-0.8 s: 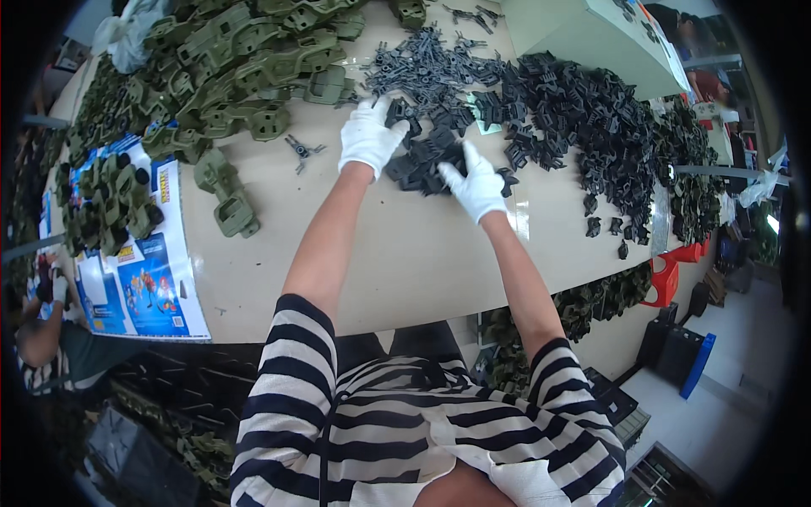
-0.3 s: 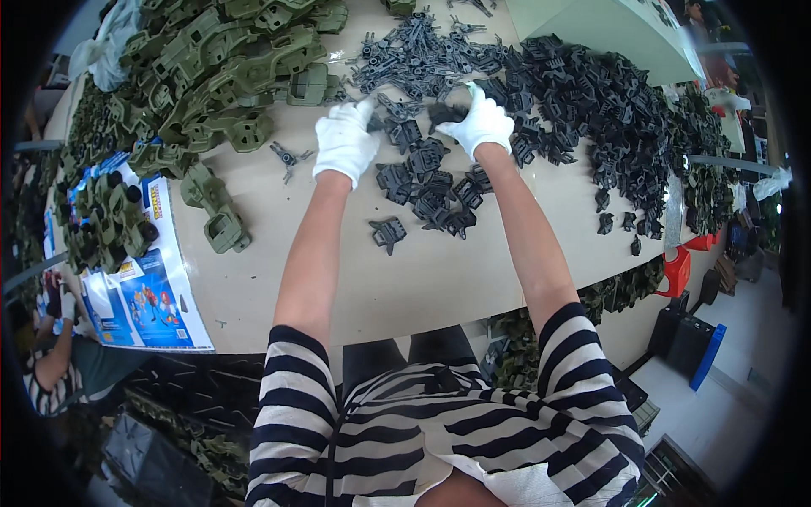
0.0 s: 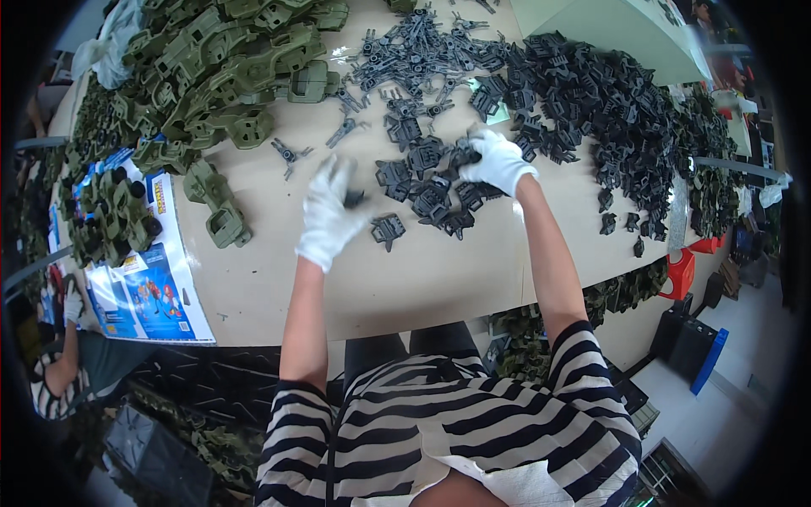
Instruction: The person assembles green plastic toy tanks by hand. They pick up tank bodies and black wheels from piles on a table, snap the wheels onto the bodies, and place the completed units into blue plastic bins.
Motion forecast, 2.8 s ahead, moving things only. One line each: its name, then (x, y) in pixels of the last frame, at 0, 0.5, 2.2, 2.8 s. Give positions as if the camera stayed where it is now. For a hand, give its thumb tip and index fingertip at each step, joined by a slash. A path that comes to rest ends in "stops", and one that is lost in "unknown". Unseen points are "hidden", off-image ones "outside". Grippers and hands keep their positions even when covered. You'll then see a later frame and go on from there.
bunch of black plastic parts: (433, 196) (433, 196) (432, 199) (417, 194)
black plastic turret part: (352, 199) (332, 236) stops
black plastic turret part: hidden hidden (490, 116) (505, 108)
left hand: (366, 195)/(346, 159) (320, 155)/(288, 140) (420, 148)/(408, 134) (443, 242)/(440, 194)
right hand: (463, 168)/(466, 145) (412, 77)/(427, 73) (495, 120)/(514, 95) (493, 116)/(508, 97)

